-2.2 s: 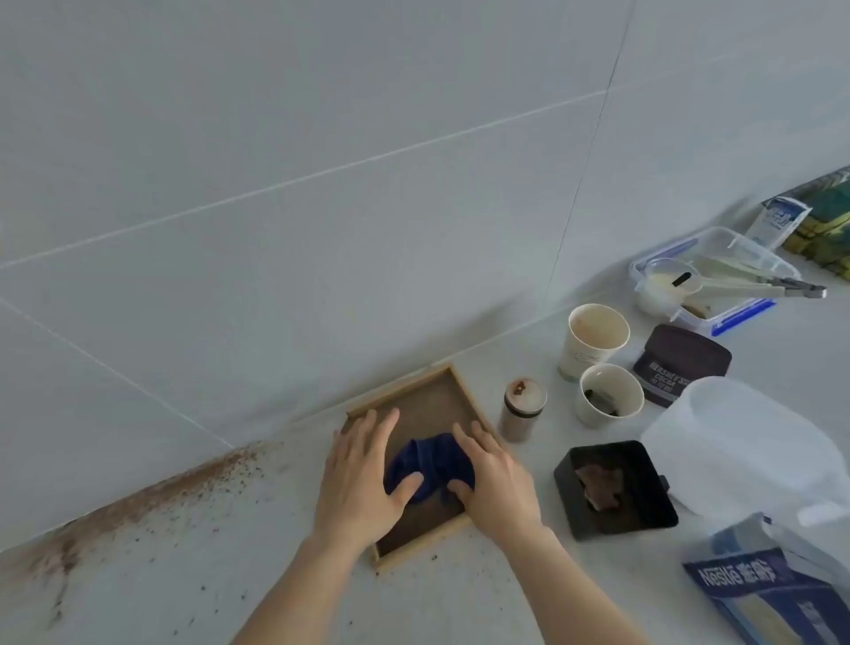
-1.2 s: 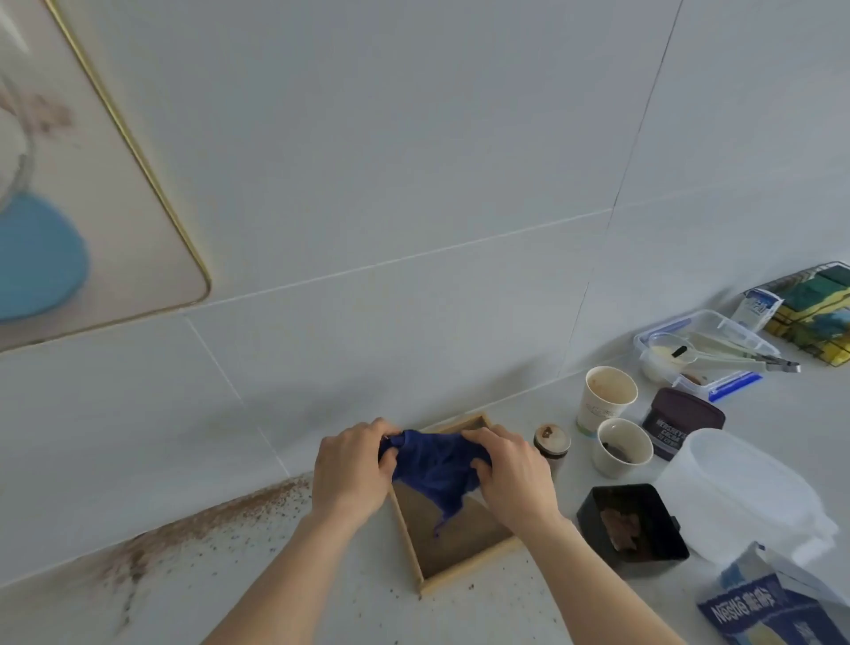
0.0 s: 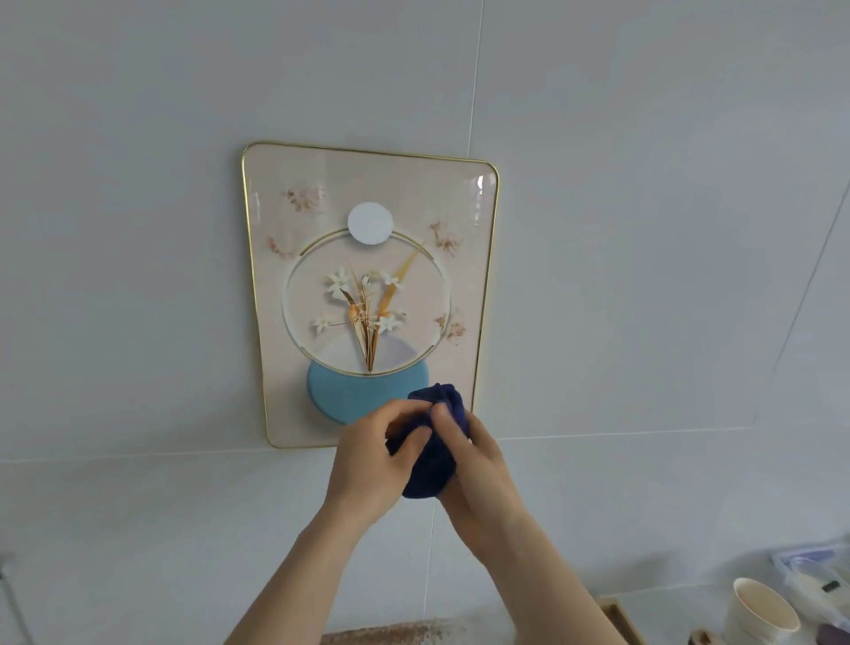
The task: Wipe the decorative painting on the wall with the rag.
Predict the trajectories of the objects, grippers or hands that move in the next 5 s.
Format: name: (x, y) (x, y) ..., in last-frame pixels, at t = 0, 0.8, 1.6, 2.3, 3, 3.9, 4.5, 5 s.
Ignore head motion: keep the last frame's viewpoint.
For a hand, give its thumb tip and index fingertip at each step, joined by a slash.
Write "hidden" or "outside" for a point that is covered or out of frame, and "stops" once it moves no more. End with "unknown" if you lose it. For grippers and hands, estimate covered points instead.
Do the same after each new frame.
dark blue rag: (432, 443) (442, 320) (457, 315) (461, 364) (435, 237) (450, 297) (411, 318) (292, 208)
left hand: (423, 426)/(435, 406) (403, 308)/(398, 264) (403, 308)/(397, 264) (407, 295)/(395, 248) (395, 271)/(382, 219) (395, 272)/(383, 219) (320, 264)/(258, 195) (321, 286)/(240, 209)
right hand: (436, 413)/(422, 408) (430, 341)/(437, 307) (467, 331)/(455, 306) (479, 344)/(479, 317) (437, 262)/(428, 239) (471, 322)/(448, 303) (421, 279)/(423, 252) (320, 211)/(285, 192)

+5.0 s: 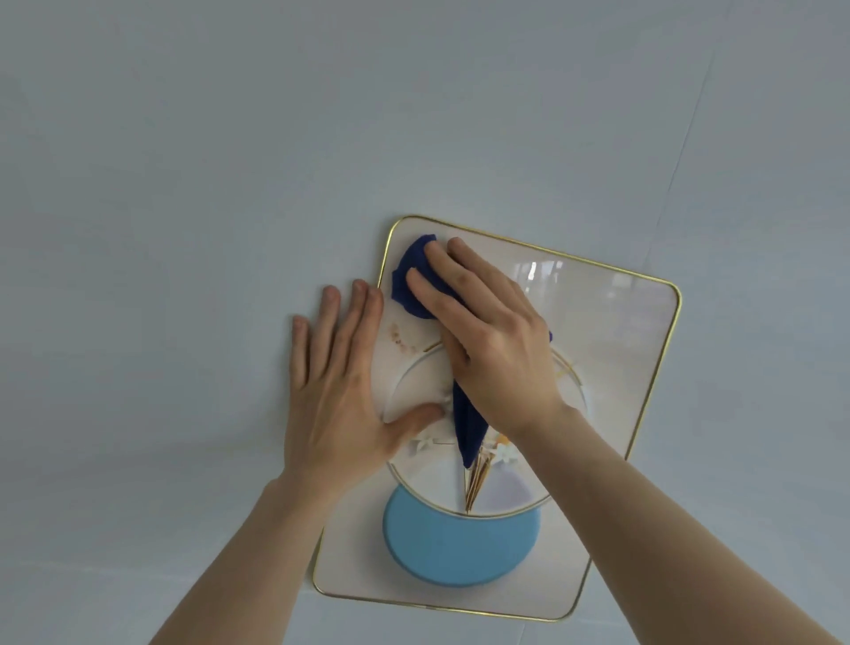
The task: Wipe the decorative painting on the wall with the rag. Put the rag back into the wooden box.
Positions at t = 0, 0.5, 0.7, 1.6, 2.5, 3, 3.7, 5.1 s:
dark blue rag: (438, 299) (475, 286) (450, 314) (421, 404) (462, 412) (501, 471) (531, 610) outside
left hand: (443, 398)/(367, 287) (439, 395)/(363, 290) (438, 396)/(362, 290) (431, 392)/(362, 288) (438, 395)/(357, 288) (435, 399)/(354, 289) (448, 452)/(406, 369) outside
right hand: (462, 306)/(430, 278) (491, 301)/(476, 259) (472, 337)/(447, 300) (428, 361)/(397, 345) (463, 366)/(434, 360) (532, 438)/(498, 407) (517, 524)/(491, 484) outside

